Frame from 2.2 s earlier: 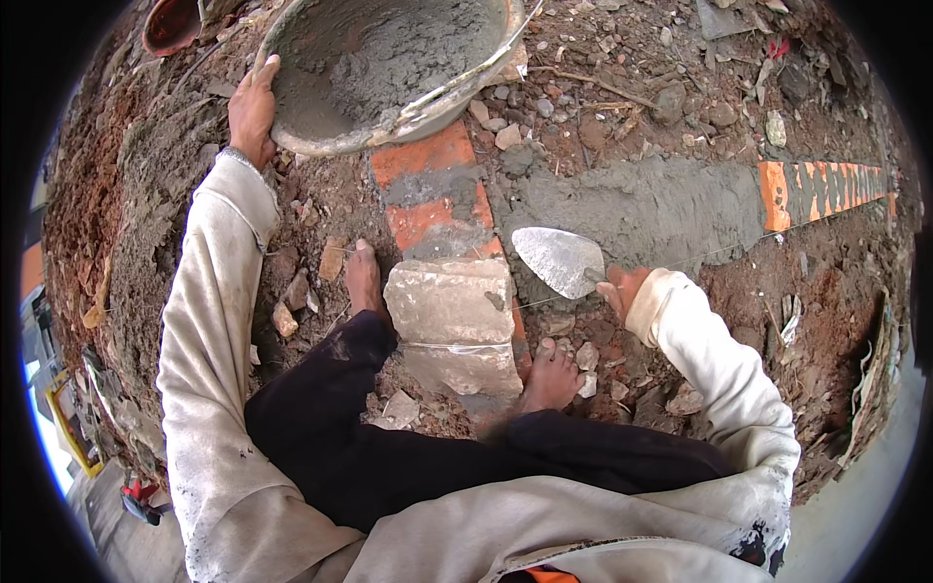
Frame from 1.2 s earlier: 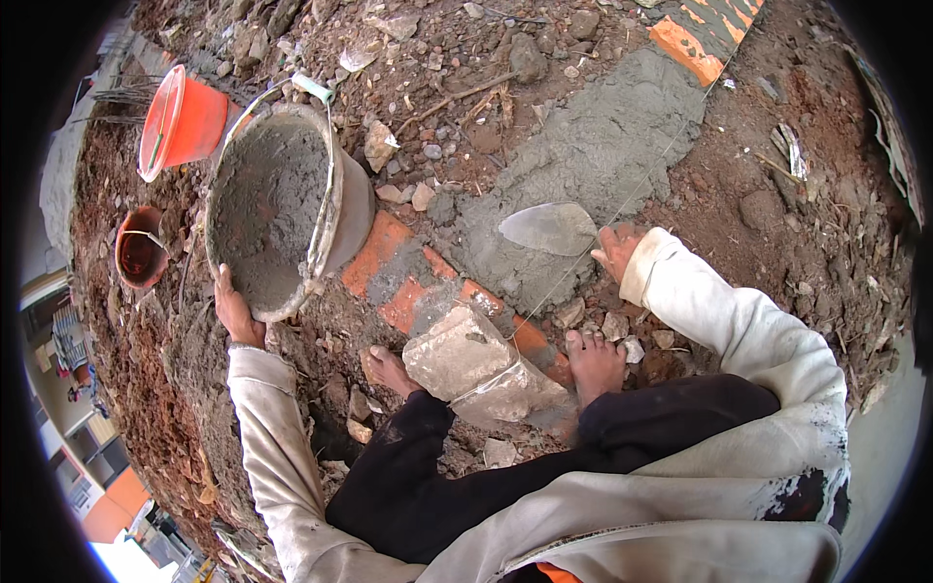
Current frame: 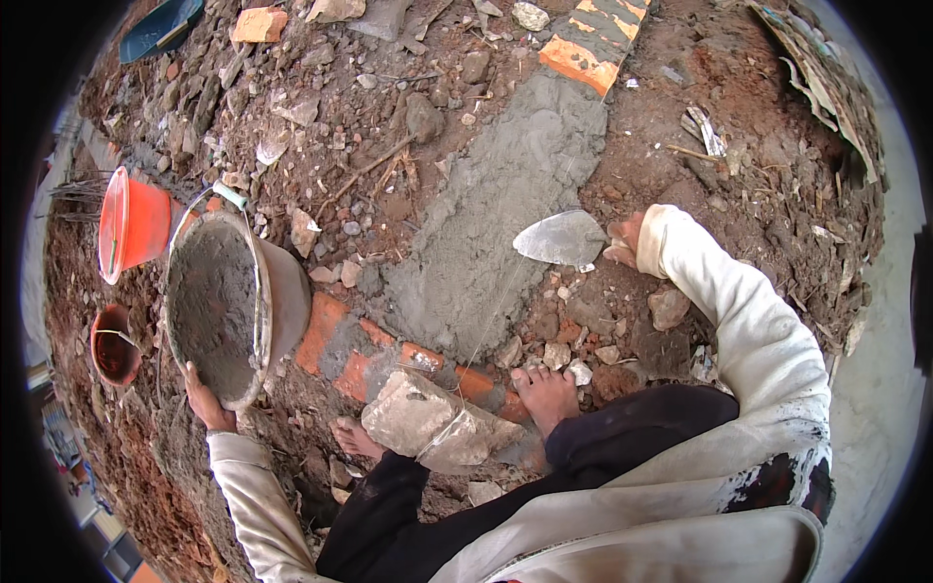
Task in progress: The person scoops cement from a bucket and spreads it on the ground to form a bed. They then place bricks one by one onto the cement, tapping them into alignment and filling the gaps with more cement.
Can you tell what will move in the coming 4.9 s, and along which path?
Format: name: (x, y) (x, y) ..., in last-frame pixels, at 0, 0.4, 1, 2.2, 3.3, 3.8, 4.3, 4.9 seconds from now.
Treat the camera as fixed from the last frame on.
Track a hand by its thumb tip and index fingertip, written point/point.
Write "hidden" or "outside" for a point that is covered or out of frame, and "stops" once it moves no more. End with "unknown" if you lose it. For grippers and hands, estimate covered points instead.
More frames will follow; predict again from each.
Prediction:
steel trowel with wooden handle: (574, 239) (607, 144) (589, 124) (569, 131) (351, 168) (230, 306) (226, 291) (221, 270)
grey cement bucket: (230, 306) (229, 307) (234, 304) (234, 305) (243, 287) (245, 282) (222, 243) (250, 291)
left hand: (189, 364)/(191, 358) (190, 366)/(193, 358) (195, 361)/(197, 357) (190, 367)/(194, 358) (192, 352)/(200, 346) (185, 366)/(197, 346) (178, 380)/(193, 360) (287, 555)/(296, 547)
right hand: (612, 252)/(624, 239) (635, 161)/(647, 156) (607, 146)/(620, 152) (575, 144)/(567, 166) (438, 194)/(418, 161) (241, 273)/(229, 261) (120, 329)/(121, 310) (502, 284)/(529, 268)

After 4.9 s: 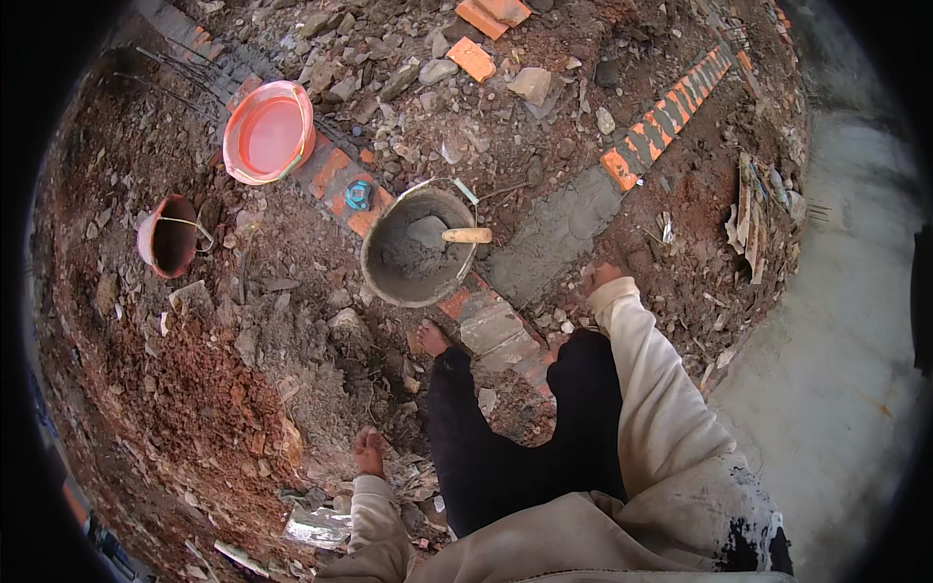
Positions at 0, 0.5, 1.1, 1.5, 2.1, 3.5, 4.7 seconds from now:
orange clay brick: outside outside outside outside outside (572, 202) (576, 206)
left hand: (370, 430)/(370, 426) (309, 346)/(303, 339) (444, 19)/(421, 20) outside outside (594, 72)/(599, 80) (599, 74)/(603, 82)
right hand: (581, 282)/(586, 279) (606, 356)/(612, 358) (628, 263)/(626, 266) (607, 278)/(605, 282) (593, 156)/(591, 158) (573, 183)/(579, 204) (577, 184)/(582, 206)

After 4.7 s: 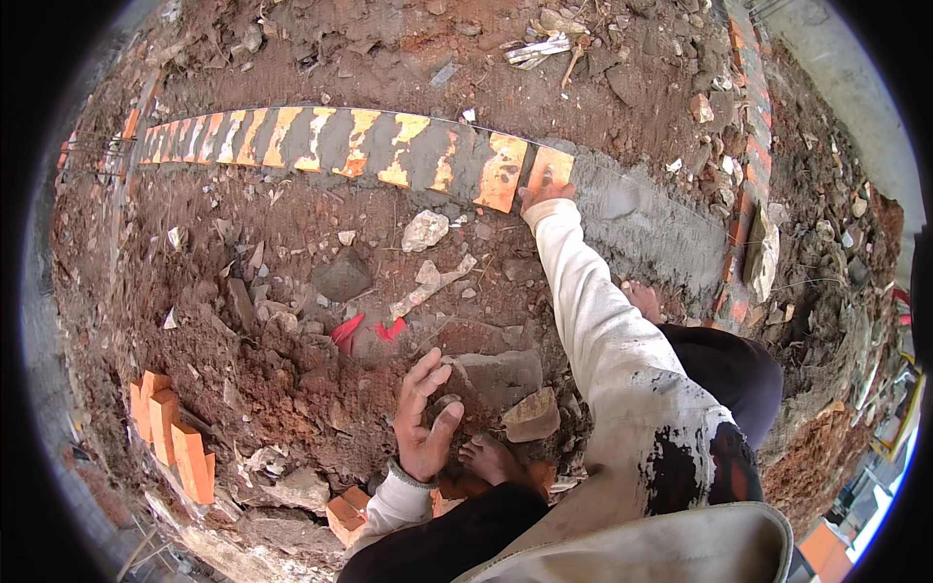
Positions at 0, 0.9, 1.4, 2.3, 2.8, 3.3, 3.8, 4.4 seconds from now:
orange clay brick: (548, 178) (546, 186) (568, 166) (545, 188) stops
orange clay brick: (189, 461) (189, 461) (189, 461) (427, 334) (610, 256) (651, 230) (655, 235) (618, 222)
left hand: (460, 409)/(447, 371) (464, 407)/(450, 371) (315, 426)/(271, 396) (351, 422)/(357, 366) (444, 407)/(445, 382) (450, 399)/(445, 374) stops
right hand: (521, 195)/(548, 171) (528, 221)/(540, 183) (583, 168)/(586, 139) (419, 375)/(378, 329) (618, 245)/(601, 229) (669, 244)/(637, 212) (698, 235)/(605, 218) (608, 216)/(619, 215)

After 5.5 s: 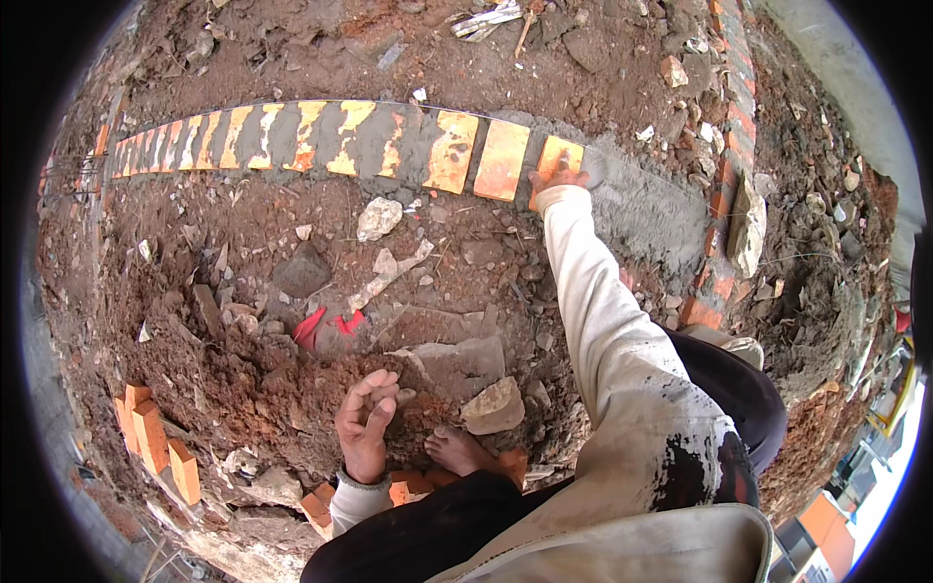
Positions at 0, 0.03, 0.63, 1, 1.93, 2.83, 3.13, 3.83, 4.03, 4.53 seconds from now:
orange clay brick: (557, 171) (560, 170) (559, 164) (548, 161) (516, 196) (554, 169) stops
orange clay brick: (184, 472) (184, 472) (184, 472) (184, 472) (177, 470) (611, 203) (602, 181) (600, 181) stops
left hand: (388, 401)/(382, 373) (390, 399)/(383, 372) (389, 406)/(381, 378) (385, 414)/(373, 385) (198, 480)/(169, 471) (338, 400)/(348, 361) (352, 410)/(349, 375) (351, 412)/(347, 375) (355, 412)/(349, 375) (346, 416)/(339, 379)
right hand: (530, 175)/(568, 150) (532, 173)/(568, 148) (528, 186)/(562, 153) (519, 191)/(555, 160) (449, 203)/(444, 170) (587, 222)/(624, 196) (578, 195)/(610, 172) (574, 192)/(604, 172) (575, 201)/(603, 181) (565, 202)/(595, 180)

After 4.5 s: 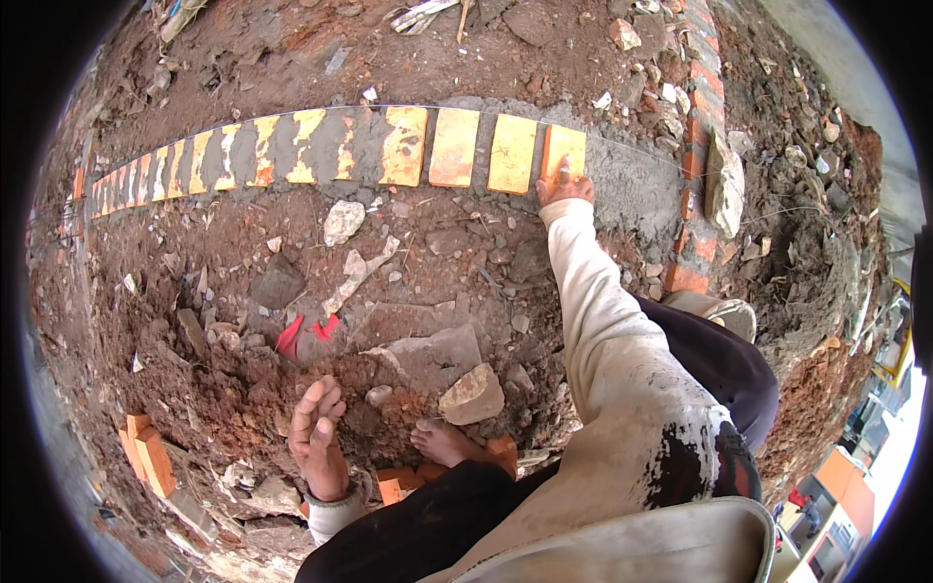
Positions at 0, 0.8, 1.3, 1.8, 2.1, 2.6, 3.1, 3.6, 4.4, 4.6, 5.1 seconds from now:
orange clay brick: (155, 461) (155, 461) (155, 461) (152, 457) (156, 427) (158, 513) (473, 328) (608, 190) (605, 170) stops
orange clay brick: (137, 433) (137, 433) (137, 433) (137, 433) (142, 410) (118, 484) (417, 343) (340, 366) (340, 382) stops
left hand: (323, 421)/(316, 385) (315, 433)/(307, 394) (320, 431)/(311, 393) (158, 446)/(133, 455) (170, 438)/(135, 424) (146, 527)/(134, 487) (378, 315)/(421, 290) (344, 355)/(339, 333) (337, 380)/(329, 360) stops
right hand: (536, 186)/(565, 160) (540, 186)/(551, 161) (545, 174)/(569, 149) (499, 96)/(521, 104) (471, 109)/(489, 105) (263, 477)/(185, 400) (453, 321)/(437, 292) (617, 190)/(639, 177) (588, 185)/(617, 155) (588, 188)/(615, 160) (585, 195)/(610, 162)

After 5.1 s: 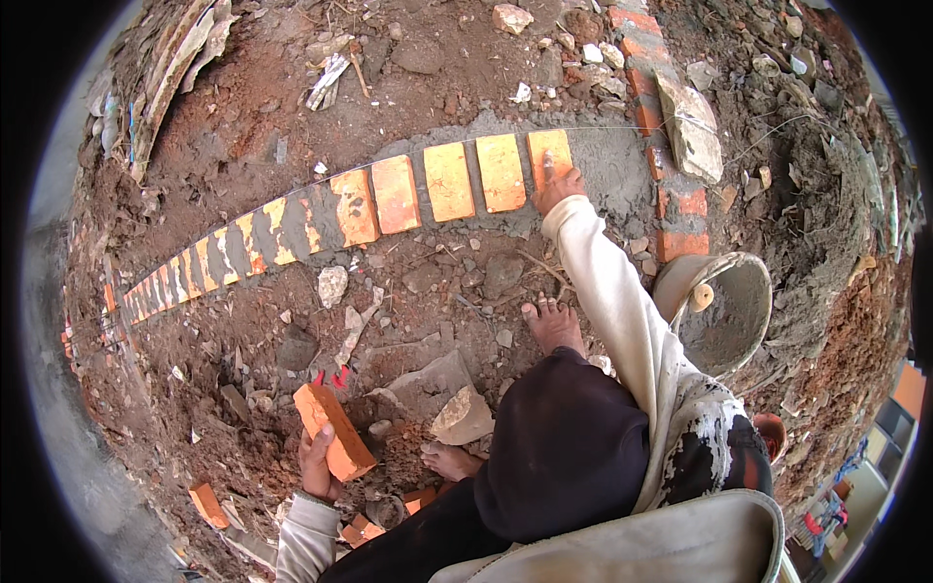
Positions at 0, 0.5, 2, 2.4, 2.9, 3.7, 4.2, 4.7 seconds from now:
orange clay brick: (335, 431) (329, 428) (598, 174) (587, 164) (593, 163) (588, 153) (592, 155) (585, 159)
left hand: (327, 430)/(327, 415) (319, 426)/(320, 408) (332, 402)/(334, 386) (329, 407)/(331, 391) (322, 415)/(324, 398) (300, 402)/(307, 385) stops
right hand: (534, 195)/(547, 152) (533, 195)/(546, 154) (583, 179)/(610, 144) (574, 174)/(593, 138) (578, 181)/(591, 145) (582, 184)/(592, 146) (581, 188)/(594, 151) (576, 184)/(587, 146)

